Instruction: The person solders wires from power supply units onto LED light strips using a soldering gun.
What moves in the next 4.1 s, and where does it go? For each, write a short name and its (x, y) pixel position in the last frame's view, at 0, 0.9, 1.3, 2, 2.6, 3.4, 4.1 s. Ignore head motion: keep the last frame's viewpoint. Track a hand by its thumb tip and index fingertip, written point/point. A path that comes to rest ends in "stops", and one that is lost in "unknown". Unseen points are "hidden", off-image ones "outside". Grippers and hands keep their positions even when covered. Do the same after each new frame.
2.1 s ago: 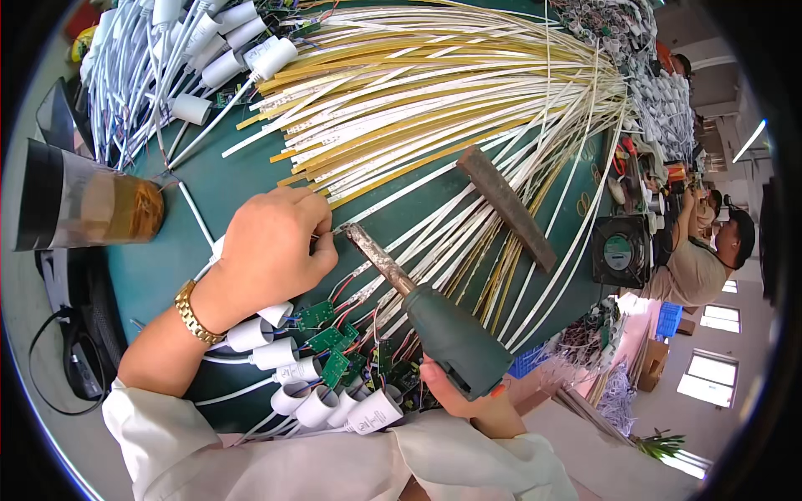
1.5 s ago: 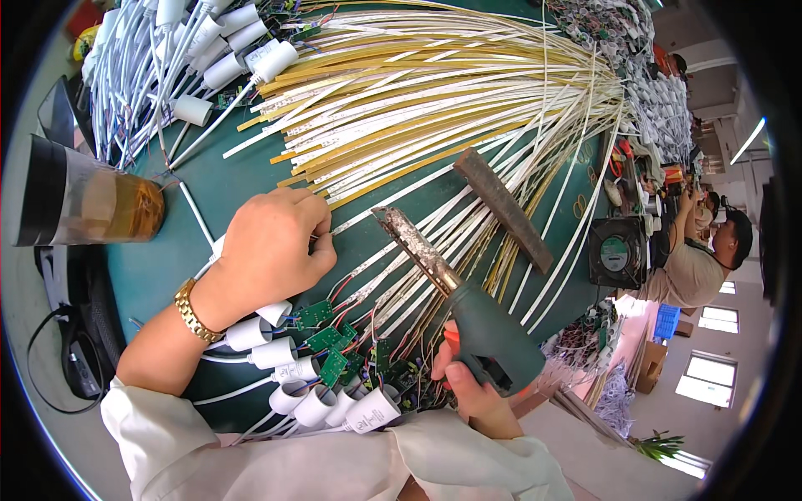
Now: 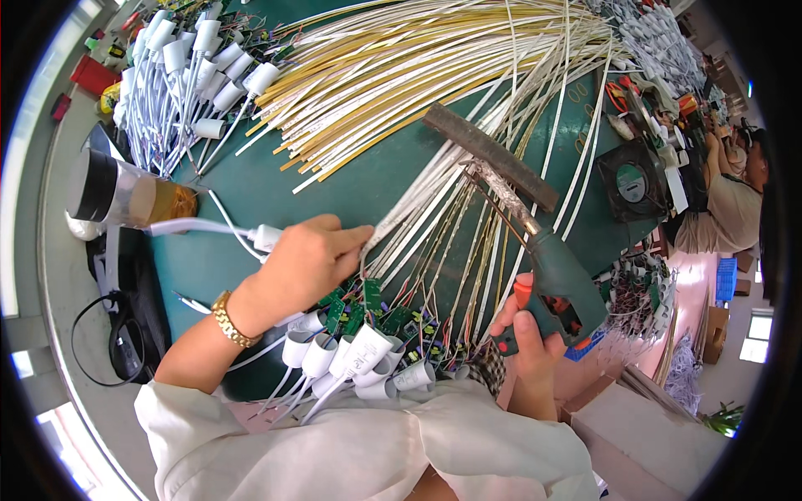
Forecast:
green soldering gun: (549, 261) (554, 266) (561, 269) (558, 262) (554, 255) (448, 181) (439, 179)
white power supply unit with cable: (269, 239) (291, 271) (280, 267) stops
white power supply unit with cable: hidden hidden hidden hidden (223, 58) (318, 273) (276, 252)
white LED strip: hidden hidden (437, 102) (450, 107) (427, 118) stops
left hand: (352, 249)/(369, 229) (292, 258)/(290, 260) (322, 184)/(309, 182) (333, 186)/(329, 189) (284, 52)/(276, 37) (375, 250)/(373, 248) (378, 268)/(376, 265)
right hand: (515, 315)/(523, 276) (524, 319)/(527, 282) (529, 322)/(534, 285) (522, 310)/(529, 270) (520, 305)/(528, 269) (410, 253)/(420, 210) (400, 257)/(408, 222)

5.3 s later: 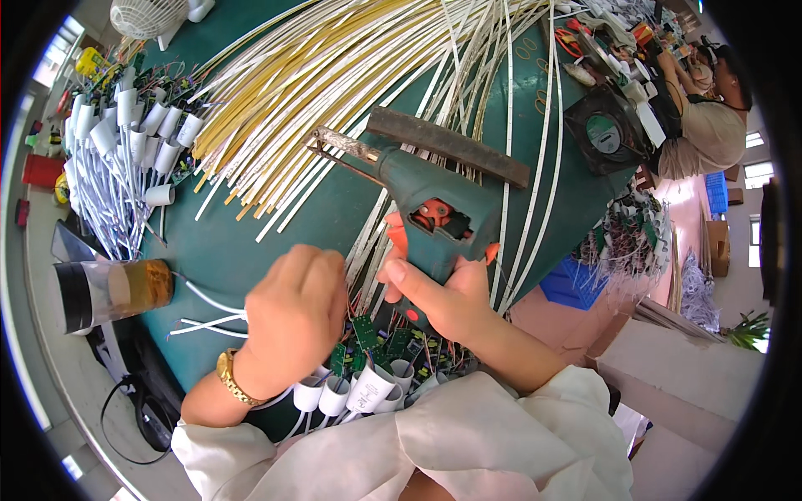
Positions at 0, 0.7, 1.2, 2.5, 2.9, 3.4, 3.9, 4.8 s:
green soldering gun: (416, 185) (417, 211) (415, 218) (409, 255) (395, 260) (398, 266) (416, 246) (387, 255)
left hand: (344, 280)/(345, 273) (266, 241)/(263, 244) (271, 243)/(270, 245) stops
right hand: (392, 264)/(392, 216) (396, 305)/(390, 246) (402, 314)/(394, 254) (413, 322)/(406, 292) (404, 323)/(404, 308) (411, 344)/(398, 314) (413, 326)/(406, 279) (397, 334)/(388, 284)

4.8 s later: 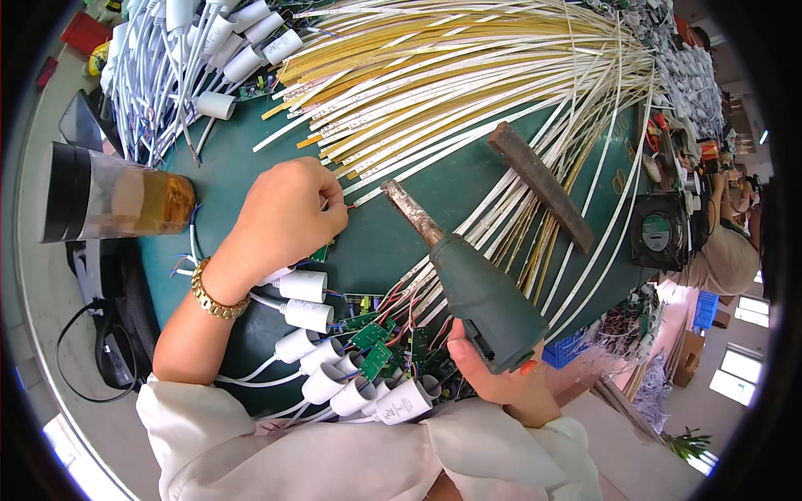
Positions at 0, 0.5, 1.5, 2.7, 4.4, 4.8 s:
green soldering gun: (461, 271) (463, 269) (441, 283) (433, 290) (612, 345) (592, 335)
white power supply unit with cable: (278, 273) (274, 272) (286, 270) (290, 269) (299, 281) (287, 280)
white LED strip: (476, 135) (476, 135) (476, 135) (476, 135) (492, 122) (518, 144)
left hand: (334, 212)/(329, 210) (331, 218)/(321, 215) (345, 206)/(338, 208) (339, 213)/(335, 210) (345, 216)/(337, 202) (371, 276)/(382, 251)
right hand: (441, 351)/(454, 300) (448, 345)/(456, 294) (434, 363)/(443, 300) (437, 358)/(440, 317) (578, 386)/(585, 347) (560, 381)/(568, 343)

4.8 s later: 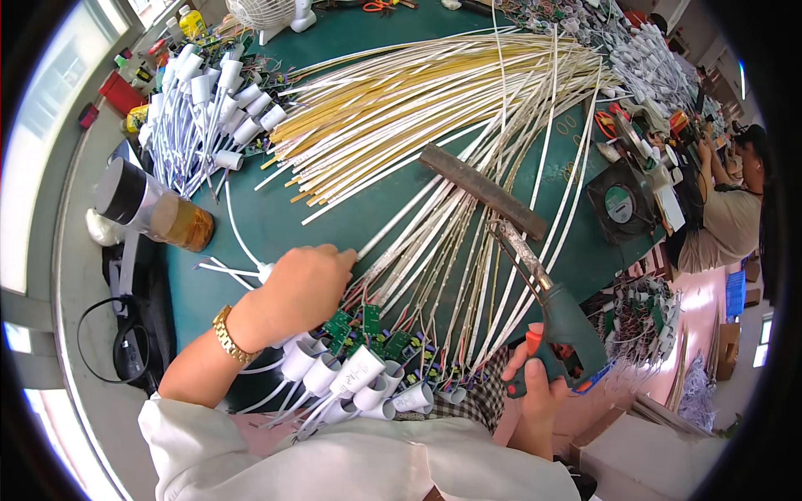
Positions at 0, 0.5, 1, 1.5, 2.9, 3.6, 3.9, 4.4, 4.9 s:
green soldering gun: (558, 308) (544, 271) (541, 268) (530, 264) (395, 236) (378, 265) (375, 266) (381, 267) (402, 259)
white power supply unit with cable: (228, 160) (228, 160) (237, 151) (236, 242) hidden hidden hidden hidden hidden
left hand: (341, 279)/(349, 260) (342, 296)/(361, 290) (257, 153)/(262, 144) (270, 233)/(267, 226) (296, 232)/(290, 230) stops
right hand: (532, 360)/(537, 324) (523, 325)/(521, 290) (518, 324)/(518, 291) (506, 318)/(504, 285) (386, 297)/(388, 262) (373, 327)/(376, 306) (369, 329)/(373, 287) (374, 327)/(375, 301) (385, 322)/(393, 287)

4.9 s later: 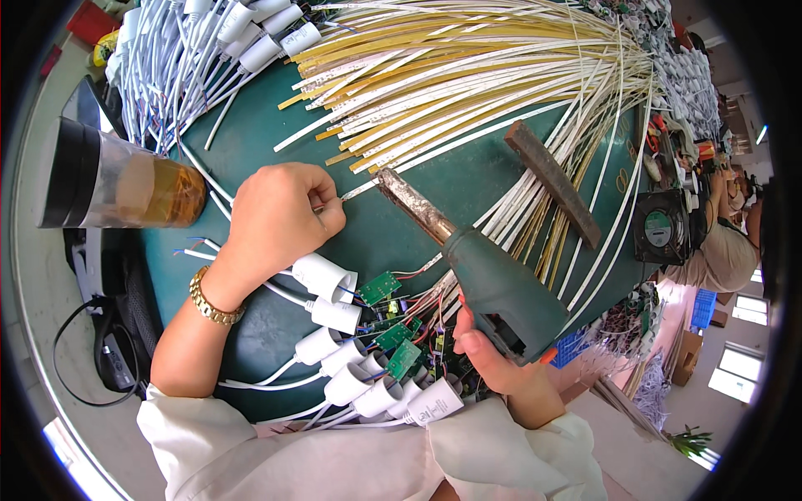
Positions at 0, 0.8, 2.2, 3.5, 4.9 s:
green soldering gun: (479, 263) (479, 259) (455, 261) (476, 253) (478, 252)
right hand: (455, 338)/(462, 294) (456, 337)/(463, 291) (449, 332)/(448, 311) (459, 326)/(462, 282) (458, 327)/(466, 285)

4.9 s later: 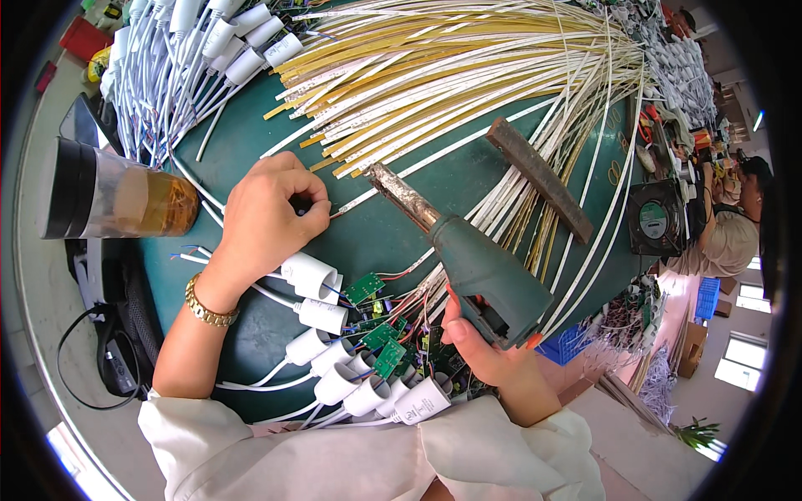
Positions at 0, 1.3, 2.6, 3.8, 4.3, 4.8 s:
green soldering gun: (464, 250) (448, 280) (488, 275) (494, 283) (568, 323) (585, 320)
white power supply unit with cable: hidden (235, 215) (235, 212) (235, 214) (254, 244) (275, 274)
white LED strip: (461, 144) (464, 146) (460, 151) (479, 140) (481, 142) (500, 164)
left hand: (318, 207)/(315, 202) (324, 219)/(322, 220) (327, 217)/(322, 219) (322, 213)/(316, 213) (317, 204)/(315, 203) (337, 268)/(336, 262)
right hand: (445, 325)/(453, 284) (440, 351)/(442, 326) (453, 352)/(460, 299) (468, 358)/(477, 317) (533, 373)/(547, 349) (554, 368)/(561, 333)

